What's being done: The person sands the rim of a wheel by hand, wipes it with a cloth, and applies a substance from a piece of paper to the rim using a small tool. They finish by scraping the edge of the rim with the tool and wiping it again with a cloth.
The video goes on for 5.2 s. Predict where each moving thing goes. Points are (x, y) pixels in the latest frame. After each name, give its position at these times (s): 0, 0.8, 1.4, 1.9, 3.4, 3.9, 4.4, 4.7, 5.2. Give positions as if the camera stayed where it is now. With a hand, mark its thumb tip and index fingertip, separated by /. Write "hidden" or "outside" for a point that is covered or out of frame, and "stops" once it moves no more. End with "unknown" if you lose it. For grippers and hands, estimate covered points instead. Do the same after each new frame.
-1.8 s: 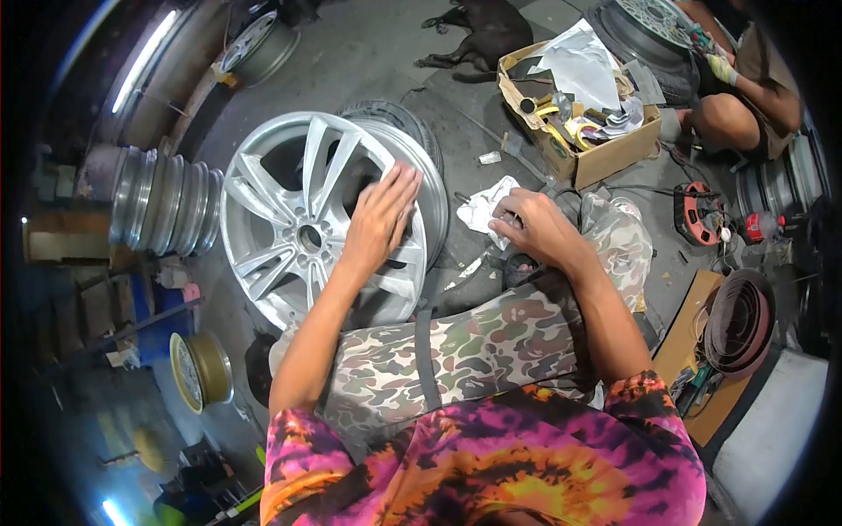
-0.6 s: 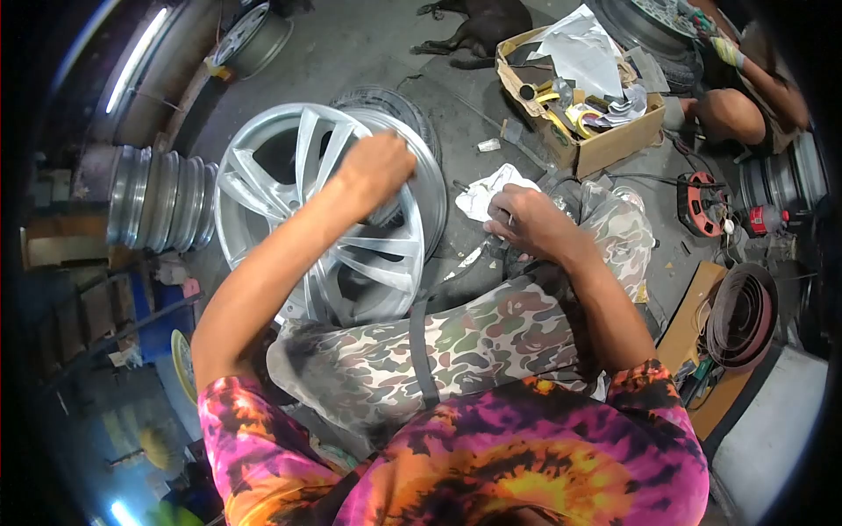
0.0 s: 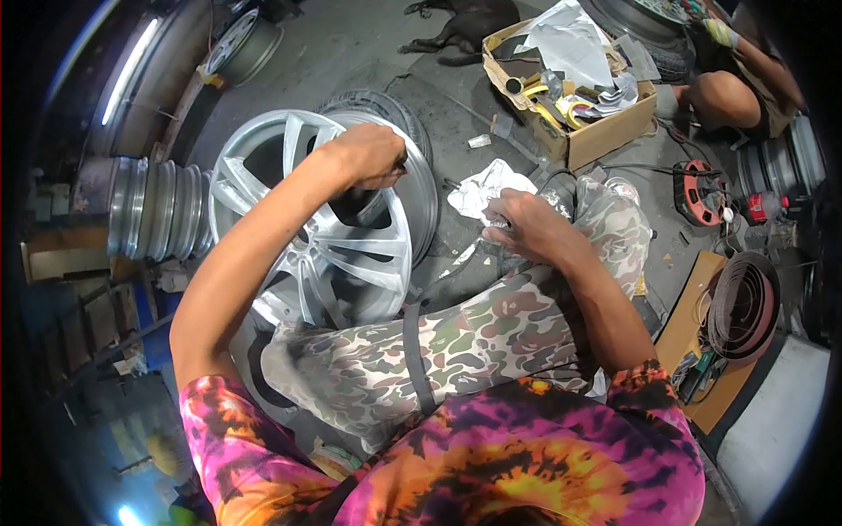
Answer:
silver alloy wheel: (316, 221) (310, 218) (310, 218) (310, 218) (294, 237) (295, 236) (284, 243) (291, 233) (299, 225)
reddish sanding pad: hidden (384, 195) (498, 196) (542, 104) (520, 178) stops
white cloth: (484, 191) (484, 191) (484, 191) (484, 191) (459, 181) (457, 174) (408, 151) (463, 220) (483, 239)
left hand: (385, 166)/(381, 160) (374, 199)/(394, 169) (359, 126)/(380, 92) (402, 131)/(392, 91) (367, 261)/(368, 252) (374, 138)/(379, 185) (387, 252)/(360, 251) (350, 218)/(345, 204) (350, 195)/(360, 153)
right hand: (490, 232)/(494, 217) (490, 238)/(492, 222) (477, 214)/(477, 187) (555, 110)/(550, 115) (427, 167)/(438, 166) (426, 133)/(447, 149) (387, 142)/(406, 136) (454, 202)/(470, 195) (488, 229)/(502, 217)

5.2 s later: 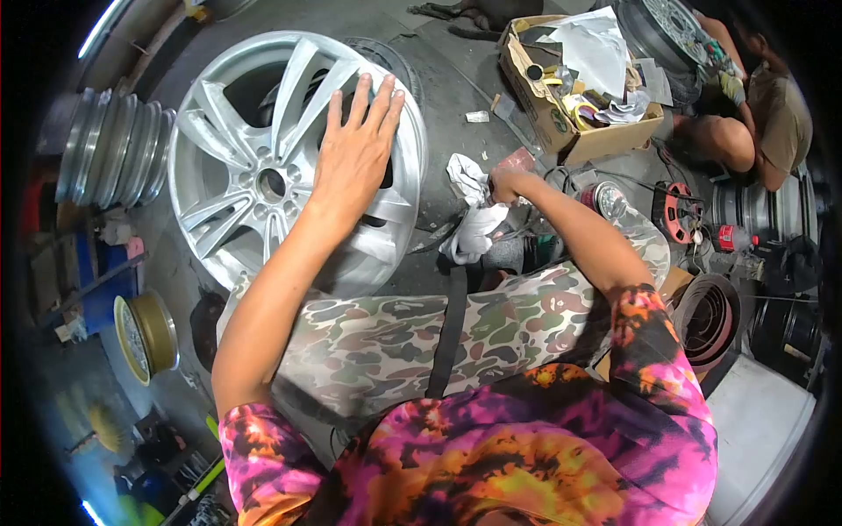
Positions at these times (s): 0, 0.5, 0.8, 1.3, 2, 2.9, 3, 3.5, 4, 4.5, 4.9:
silver alloy wheel: (295, 168) (306, 145) (306, 145) (295, 164) (292, 169) (285, 171) stops
small dark sandpaper piece: hidden hidden (461, 165) (418, 108) (410, 106) (411, 83) (425, 109) (414, 78) (436, 137) (418, 94) (431, 125)
left hand: (371, 140)/(400, 91) (388, 178)/(412, 131) (372, 148)/(398, 98) (359, 154)/(363, 152) (364, 162)/(357, 174) (366, 163)/(365, 167) stops
right hand: (485, 208)/(499, 198) (461, 188)/(462, 184) (458, 169)/(466, 164) (429, 125)/(418, 98) (418, 131)/(402, 106) (408, 93)/(414, 92) (413, 105)/(418, 106) (404, 84)/(404, 91) (420, 126)/(426, 129) (413, 109)/(419, 112) (419, 120)/(426, 118)

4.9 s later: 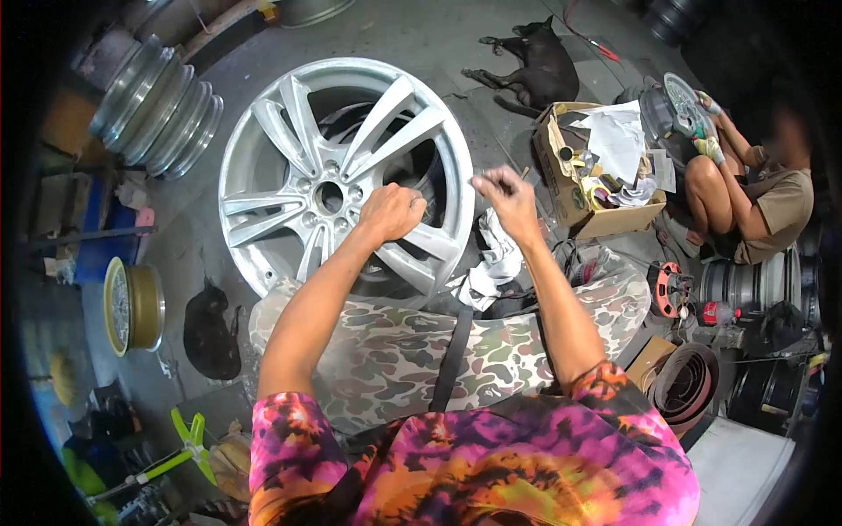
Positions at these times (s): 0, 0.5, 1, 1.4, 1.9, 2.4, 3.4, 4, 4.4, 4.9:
silver alloy wheel: (346, 187) (348, 187) (343, 185) (350, 187) (353, 196) (335, 197) (335, 197) (372, 195) (366, 196) (364, 184)
white cloth: (492, 266) (492, 266) (492, 266) (492, 266) (492, 266) (492, 266) (428, 97) (567, 404) stops
small dark sandpaper piece: (482, 181) (477, 147) (478, 183) (473, 151) (474, 156) hidden hidden hidden hidden hidden
yellow paper card: hidden hidden hidden hidden hidden hidden hidden (654, 363) (600, 347) (583, 343)
left hand: (418, 200)/(413, 205) (417, 201)/(411, 208) (418, 201)/(413, 206) (419, 203)/(416, 208) (418, 200)/(413, 207) (487, 311)/(477, 305) (456, 335)/(450, 324) (474, 212)/(492, 192) (466, 179)/(480, 169) (603, 229)/(605, 229)
right hand: (474, 175)/(477, 176) (466, 161)/(477, 168) (469, 173)/(482, 181) (466, 155)/(475, 164) (470, 162)/(477, 169) (489, 284)/(499, 261) (429, 124)/(437, 121) (551, 311)/(558, 302) (603, 347)/(597, 351) (595, 349)/(590, 352)

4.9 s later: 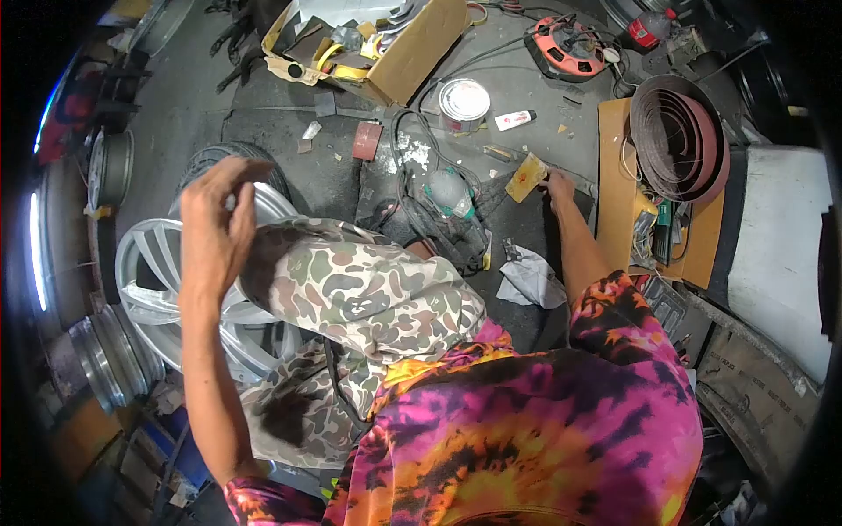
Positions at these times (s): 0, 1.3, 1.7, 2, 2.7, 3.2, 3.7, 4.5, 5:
yellow paper card: (526, 178) hidden hidden (467, 167) (349, 161) (284, 175) (260, 174) (272, 139) (286, 117)
small yellow-handled spatula: (497, 154) (497, 154) (497, 154) (497, 154) (497, 154) (497, 154) (478, 101) (504, 89) (498, 70)
left hand: (243, 186)/(258, 169) (328, 205)/(323, 200) (319, 209)/(322, 199) (387, 163)/(388, 140) (351, 176)/(348, 153) (283, 158)/(299, 139) (267, 178)/(281, 158) (293, 151)/(303, 120) (300, 125)/(320, 103)
right hand: (547, 171)/(547, 176) (510, 162)/(529, 152) (494, 162)/(504, 157) (502, 152)/(469, 161) (491, 252)/(500, 250) (522, 211)/(527, 204) (474, 96)/(481, 93) (507, 88)/(501, 93) (497, 72)/(493, 74)

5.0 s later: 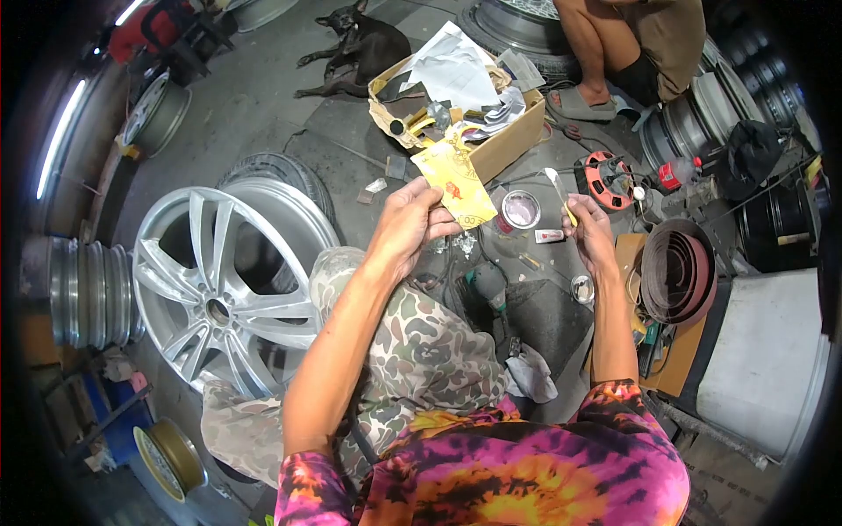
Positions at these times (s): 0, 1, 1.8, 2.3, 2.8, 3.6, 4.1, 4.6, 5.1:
yellow paper card: (455, 183) (463, 200) (325, 218) (245, 250) (245, 280) (221, 343) (217, 323) (221, 324) (210, 321)
round metal can lid: (583, 289) (583, 289) (581, 285) (553, 218) (510, 211) hidden hidden hidden hidden
small yellow-handled spatula: (562, 196) (503, 215) hidden hidden (539, 190) (228, 340) (257, 336) (237, 332) (247, 347)
left hand: (441, 189)/(455, 178) (442, 183)/(464, 187) (296, 210)/(317, 202) (220, 260)/(244, 240) (234, 301)/(236, 266) (210, 358)/(223, 329) (207, 338)/(219, 313) (199, 322)/(223, 312) (188, 322)/(211, 318)
right hand: (571, 202)/(565, 201) (501, 229)/(509, 208) (571, 286)/(597, 273) (539, 225)/(568, 205) (525, 195)/(542, 188) (255, 323)/(224, 331) (277, 329)/(267, 324) (258, 334)/(243, 330) (271, 343)/(254, 339)

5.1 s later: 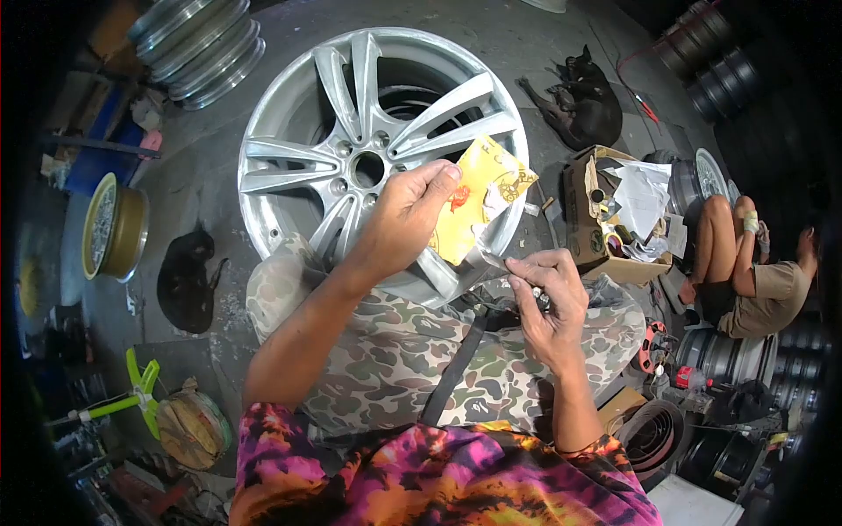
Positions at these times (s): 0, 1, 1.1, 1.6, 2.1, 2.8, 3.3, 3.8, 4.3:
small yellow-handled spatula: (497, 260) (491, 258) (507, 250) (497, 247) (485, 267) (493, 254) (486, 252) stops
left hand: (454, 169)/(470, 194) (453, 174)/(463, 199) (458, 178)/(460, 201) (465, 188)/(464, 207) (464, 187)/(461, 204) (452, 173)/(463, 196) (464, 188)/(458, 203) stops
right hand: (516, 277)/(515, 262) (510, 280)/(510, 260) (522, 274)/(522, 256) (514, 263)/(510, 251) (498, 276)/(492, 267) (513, 279)/(514, 260) unknown

